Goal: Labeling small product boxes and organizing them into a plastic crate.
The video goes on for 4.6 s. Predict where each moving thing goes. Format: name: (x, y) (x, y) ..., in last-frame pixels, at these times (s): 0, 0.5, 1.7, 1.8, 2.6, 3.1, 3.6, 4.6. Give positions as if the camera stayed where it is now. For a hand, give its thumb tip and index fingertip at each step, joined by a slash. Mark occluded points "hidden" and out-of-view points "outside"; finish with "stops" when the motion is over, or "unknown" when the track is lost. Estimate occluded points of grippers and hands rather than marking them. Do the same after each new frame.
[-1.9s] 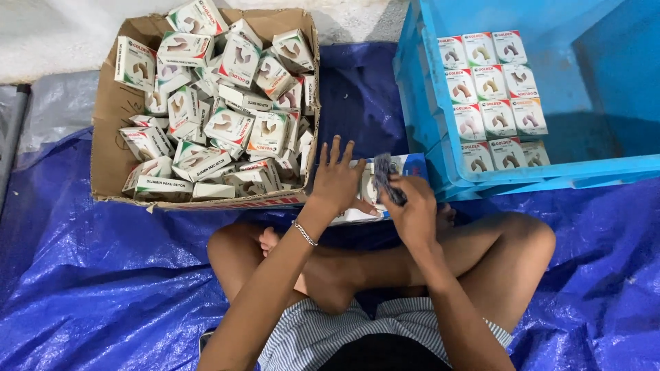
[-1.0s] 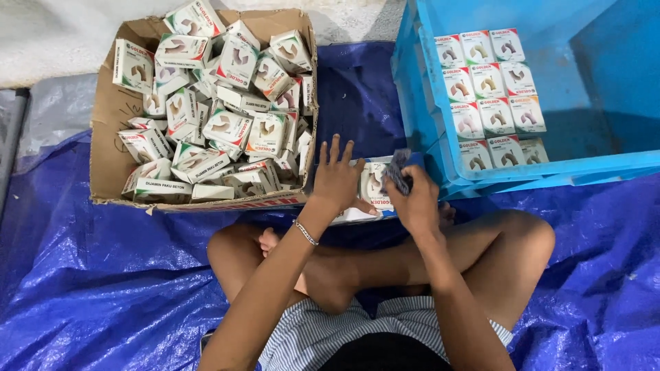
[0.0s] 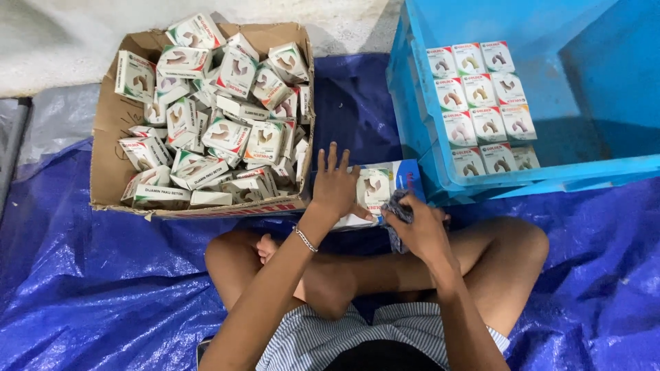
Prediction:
dark blue-grey patterned cloth: (397, 213) (395, 175) (394, 194) (391, 181) (394, 188) (398, 213) (399, 199) (394, 188)
left hand: (371, 220)/(357, 170) (373, 218)/(357, 169) (367, 214)/(353, 181) stops
right hand: (383, 212)/(400, 205) (381, 176)/(397, 172) (382, 195)/(398, 189) (379, 184)/(393, 177) (378, 188)/(392, 184) (380, 208)/(391, 205) (382, 193)/(397, 191) (376, 190)/(388, 188)

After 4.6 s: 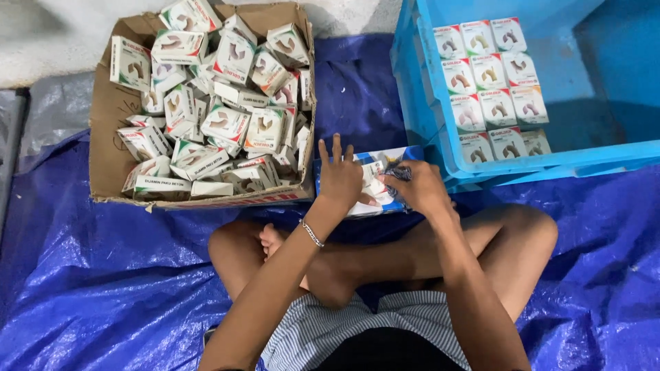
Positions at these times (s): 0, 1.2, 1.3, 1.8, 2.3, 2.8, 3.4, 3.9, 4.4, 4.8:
dark blue-grey patterned cloth: (398, 176) (388, 152) (392, 157) (392, 157) (404, 196) (404, 174) (399, 164) (396, 182) (389, 165) (401, 206)
left hand: (373, 201)/(353, 170) (375, 203)/(353, 172) (374, 204)/(353, 174) (375, 203)/(353, 174) (370, 201)/(351, 175) (379, 195)/(341, 184) (358, 209)/(350, 160) (368, 206)/(350, 160) stops
right hand: (380, 178)/(392, 176) (373, 155)/(384, 153) (377, 163)/(388, 158) (374, 165)/(385, 164) (387, 194)/(403, 187) (391, 171)/(404, 163) (391, 162)/(402, 151) (385, 178)/(386, 168) (380, 162)/(379, 153) (388, 199)/(388, 193)

